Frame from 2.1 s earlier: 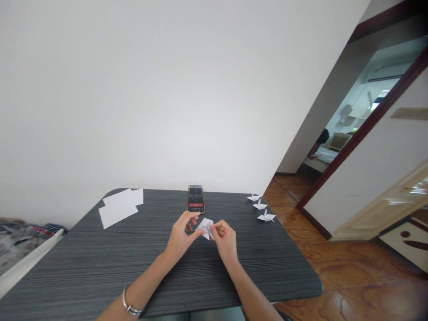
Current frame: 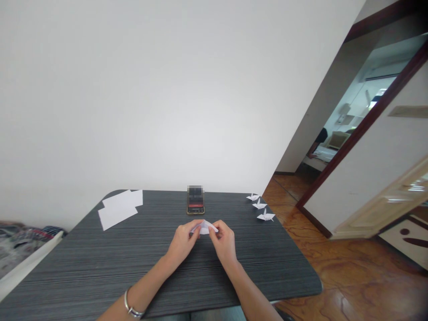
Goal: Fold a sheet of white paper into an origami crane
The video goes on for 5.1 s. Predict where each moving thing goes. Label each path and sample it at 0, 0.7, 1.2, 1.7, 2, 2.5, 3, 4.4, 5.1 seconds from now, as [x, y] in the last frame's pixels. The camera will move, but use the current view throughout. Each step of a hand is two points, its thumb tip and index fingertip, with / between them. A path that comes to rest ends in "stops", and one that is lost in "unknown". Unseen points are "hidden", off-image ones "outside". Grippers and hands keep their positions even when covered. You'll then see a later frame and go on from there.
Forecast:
right hand: [212, 228]/[211, 232] [212, 229]/[207, 227] [209, 229]/[207, 228] [210, 226]/[207, 225] [212, 226]/[208, 222] [212, 222]/[206, 222] stops

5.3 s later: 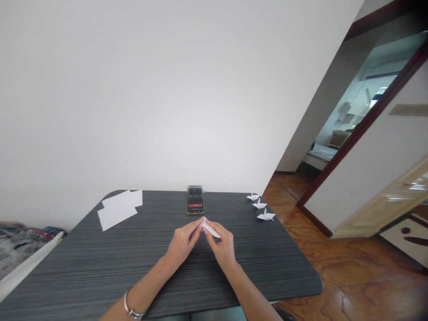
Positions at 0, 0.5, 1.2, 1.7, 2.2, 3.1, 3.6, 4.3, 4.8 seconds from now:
partly folded white origami paper: [208, 227] [206, 229] [204, 238] [203, 240] [201, 237] [204, 241] [203, 232] [201, 223] [203, 222]
left hand: [200, 231]/[205, 219] [205, 232]/[207, 220] [209, 235]/[208, 232] [208, 236]/[205, 237] [205, 230]/[204, 232] [204, 235]/[206, 233] [202, 230]/[203, 228] [195, 225]/[199, 222] [198, 224]/[201, 221]
right hand: [208, 231]/[204, 221] [209, 229]/[204, 223] [209, 229]/[207, 234] [207, 232]/[203, 231] [208, 230]/[205, 229] [206, 233]/[204, 236] [204, 238]/[199, 243] [200, 235]/[201, 242] [204, 231]/[205, 234]

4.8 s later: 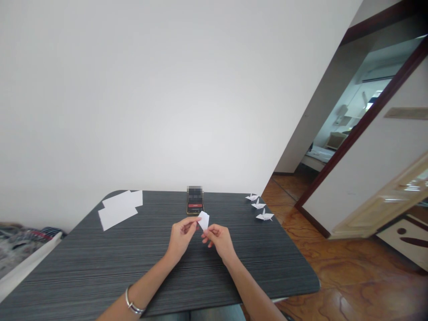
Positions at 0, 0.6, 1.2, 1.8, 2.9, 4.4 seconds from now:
left hand: [198, 224]/[201, 221] [200, 224]/[202, 221] [203, 228]/[204, 224] [206, 231]/[206, 227] [204, 226]/[203, 228] [205, 230]/[204, 235]
right hand: [204, 230]/[205, 234] [206, 229]/[205, 229] [208, 228]/[209, 228] [209, 226]/[209, 225] [206, 229]/[205, 227] [207, 227]/[207, 230]

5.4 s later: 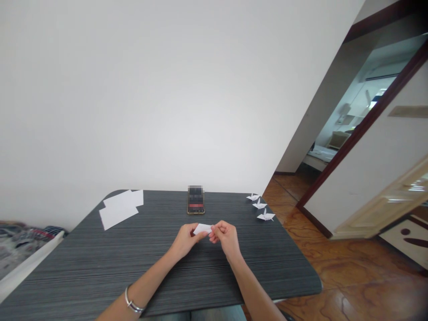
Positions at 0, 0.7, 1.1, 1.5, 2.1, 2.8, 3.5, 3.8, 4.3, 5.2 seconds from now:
left hand: [207, 232]/[205, 236] [202, 224]/[201, 236] [204, 227]/[203, 235] [202, 224]/[203, 229] [202, 223]/[204, 224] [197, 219]/[199, 221] [207, 233]/[204, 224] [203, 227]/[203, 230] [205, 227]/[201, 224] [208, 233]/[204, 238]
right hand: [211, 225]/[213, 231] [210, 225]/[210, 232] [209, 226]/[208, 231] [214, 222]/[213, 230] [213, 223]/[211, 231] [207, 231]/[205, 223] [211, 226]/[210, 226] [209, 228]/[208, 227] [209, 227]/[211, 229] [209, 226]/[209, 232]

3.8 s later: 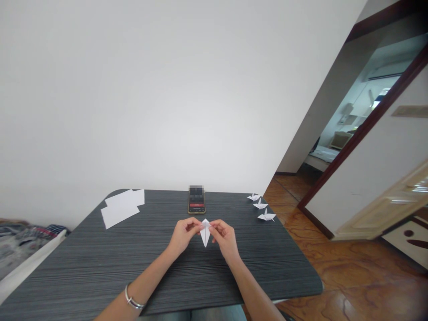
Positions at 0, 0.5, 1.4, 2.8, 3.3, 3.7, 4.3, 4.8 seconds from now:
partly folded white origami paper: [205, 231] [205, 230] [206, 236] [206, 230] [206, 230] [203, 227] [206, 224] [201, 223]
left hand: [203, 227]/[203, 229] [205, 227]/[202, 223] [209, 233]/[204, 238] [207, 229]/[206, 233] [206, 229]/[204, 233] [202, 228]/[206, 225] [200, 223]/[203, 218] [200, 226]/[202, 220]
right hand: [210, 228]/[208, 227] [209, 226]/[212, 229] [209, 226]/[210, 231] [219, 219]/[217, 230] [220, 219]/[216, 230] [211, 224]/[209, 227] [216, 221]/[214, 221] [216, 222]/[215, 218]

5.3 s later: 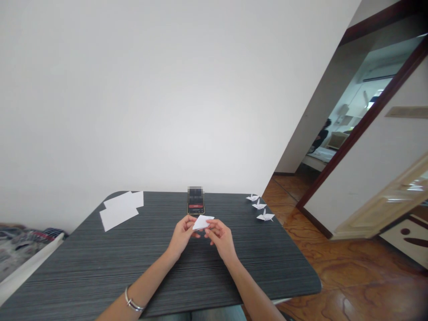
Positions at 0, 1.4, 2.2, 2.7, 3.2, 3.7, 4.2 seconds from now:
partly folded white origami paper: [202, 222] [204, 230] [204, 232] [205, 232] [204, 232] [204, 233] [206, 241]
left hand: [200, 224]/[198, 223] [204, 230]/[201, 226] [205, 231]/[202, 223] [205, 231]/[203, 224] [205, 231]/[203, 224] [205, 232]/[204, 230] [209, 240]/[203, 242]
right hand: [206, 230]/[206, 222] [208, 228]/[208, 231] [208, 228]/[211, 223] [206, 228]/[205, 235] [207, 227]/[205, 235] [207, 228]/[207, 240] [210, 227]/[207, 231]

